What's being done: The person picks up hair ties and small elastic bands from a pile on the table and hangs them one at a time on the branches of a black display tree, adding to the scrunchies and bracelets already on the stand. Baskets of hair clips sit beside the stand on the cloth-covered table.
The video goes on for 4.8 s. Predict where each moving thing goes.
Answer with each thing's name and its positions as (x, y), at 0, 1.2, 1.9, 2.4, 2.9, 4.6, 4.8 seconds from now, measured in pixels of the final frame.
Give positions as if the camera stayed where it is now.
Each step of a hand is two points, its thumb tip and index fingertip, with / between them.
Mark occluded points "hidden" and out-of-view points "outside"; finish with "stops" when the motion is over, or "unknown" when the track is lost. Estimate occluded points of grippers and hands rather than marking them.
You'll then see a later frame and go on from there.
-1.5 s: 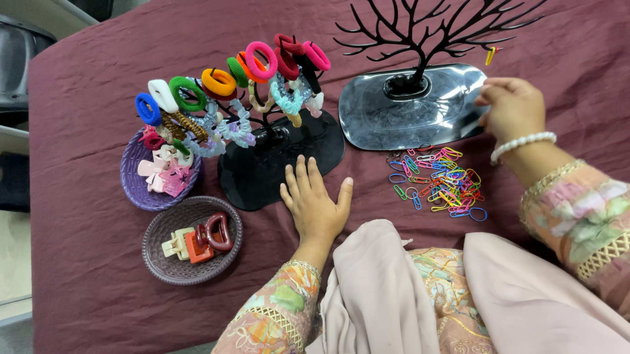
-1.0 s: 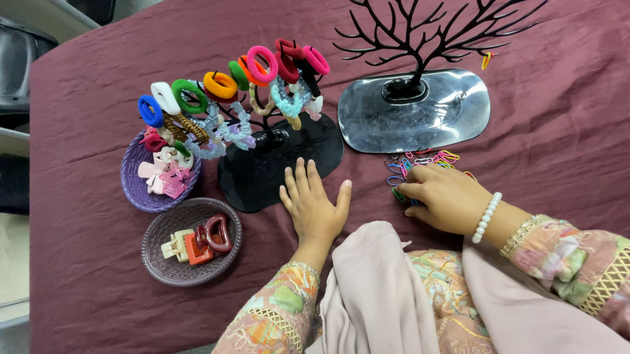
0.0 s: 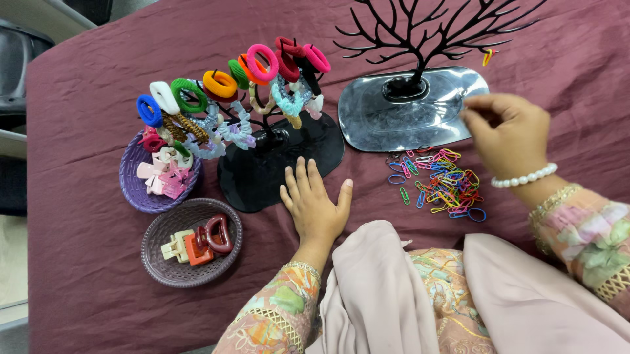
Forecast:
pale pink elastic band: (465, 111) (547, 27) (499, 38) stops
green paper clip: (405, 196) (405, 196) (405, 196) hidden hidden (552, 7) (552, 8)
right hand: (464, 114)/(465, 108) (546, 35)/(550, 30) (498, 74)/(496, 69) (406, 207)/(397, 193) (420, 185)/(411, 174) (555, 14)/(562, 13) (553, 18)/(561, 12)

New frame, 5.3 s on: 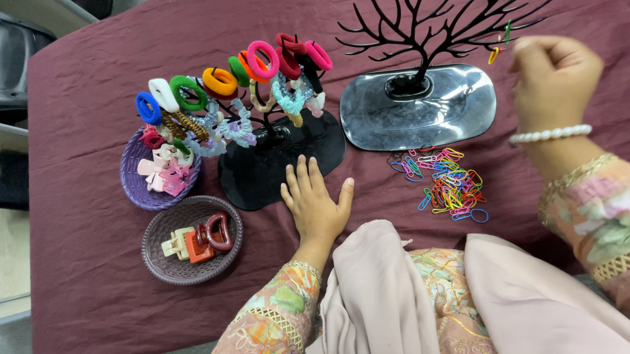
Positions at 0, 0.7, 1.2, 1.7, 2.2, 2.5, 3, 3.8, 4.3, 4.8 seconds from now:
blue elastic band: (413, 176) hidden hidden (490, 85) (569, 5) hidden hidden (532, 6) (521, 8) (521, 8)
right hand: (521, 41)/(514, 51) (416, 193)/(407, 186) (424, 180)/(412, 173) (481, 87)/(486, 81) (565, 43)/(568, 25) (588, 26)/(588, 24) (577, 27)/(588, 39) (539, 30)/(554, 18) (414, 192)/(414, 167) (431, 200)/(423, 193)

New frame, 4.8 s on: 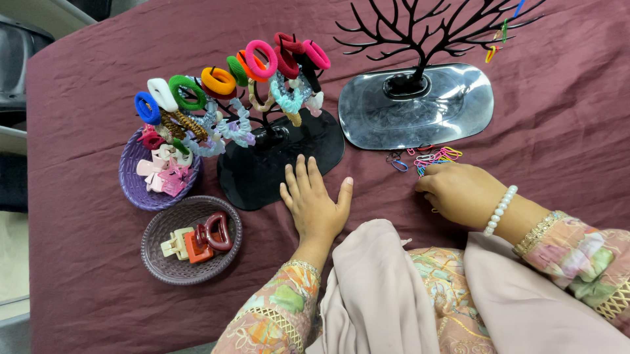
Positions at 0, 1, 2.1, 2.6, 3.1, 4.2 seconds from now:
right hand: (430, 200)/(421, 193) (433, 191)/(425, 180) (460, 173)/(476, 166) (464, 170)/(458, 158) (463, 170)/(464, 164) (555, 28)/(562, 27)

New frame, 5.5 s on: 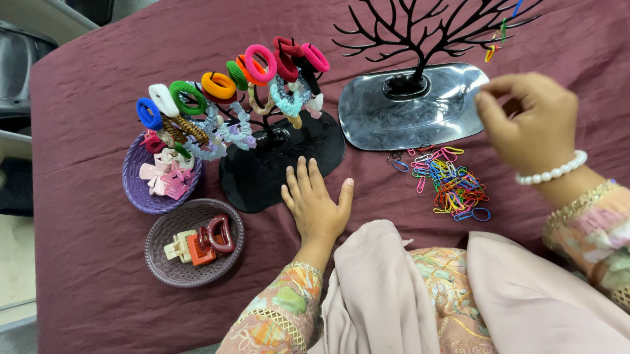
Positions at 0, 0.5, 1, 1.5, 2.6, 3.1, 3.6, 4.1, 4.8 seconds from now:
red elastic band: hidden hidden hidden (440, 178) hidden hidden hidden hidden (499, 4)
right hand: (480, 94)/(486, 94) (447, 196)/(447, 180) (445, 186)/(443, 181) (443, 182)/(448, 175) (569, 18)/(561, 20) (575, 8)/(569, 12) (563, 15)/(561, 20) (542, 19)/(544, 24) (446, 188)/(442, 160)

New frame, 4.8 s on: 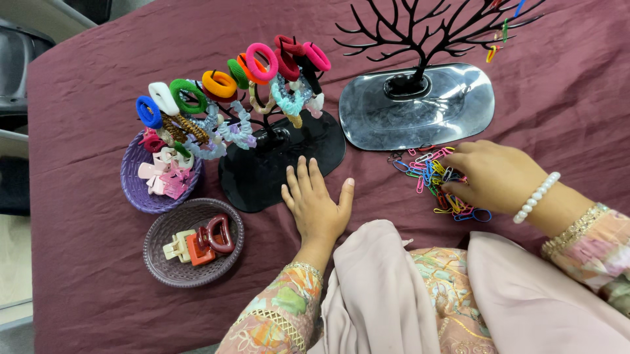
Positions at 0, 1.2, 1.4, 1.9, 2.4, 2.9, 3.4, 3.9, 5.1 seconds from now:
yellow elastic band: hidden (433, 164) (443, 153) (516, 71) (566, 16) (485, 125) (498, 91) hidden (501, 24)
right hand: (445, 189)/(440, 161) (438, 166)/(440, 163) (443, 155)/(448, 153) (526, 63)/(530, 56) (577, 9)/(566, 23) (490, 124)/(493, 123) (510, 84)/(509, 81) (572, 19)/(575, 21) (522, 66)/(516, 62)

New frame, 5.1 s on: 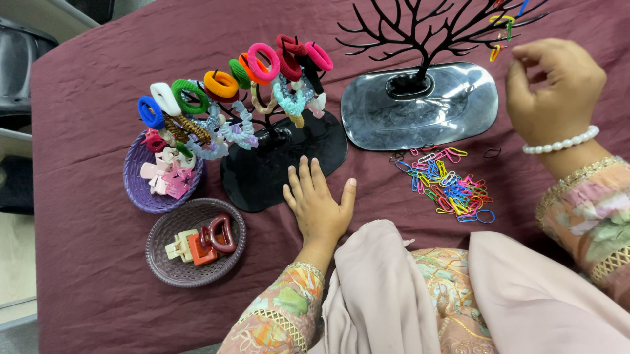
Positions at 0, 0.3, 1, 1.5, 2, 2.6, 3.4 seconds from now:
black elastic band: (492, 152) (492, 152) (499, 112) (505, 76) (514, 58) hidden hidden
right hand: (524, 66)/(518, 62) (486, 122)/(492, 114) (484, 158)/(484, 154) (509, 72)/(528, 68) (529, 48)/(530, 42) (554, 22)/(554, 20) (544, 3)/(546, 5)

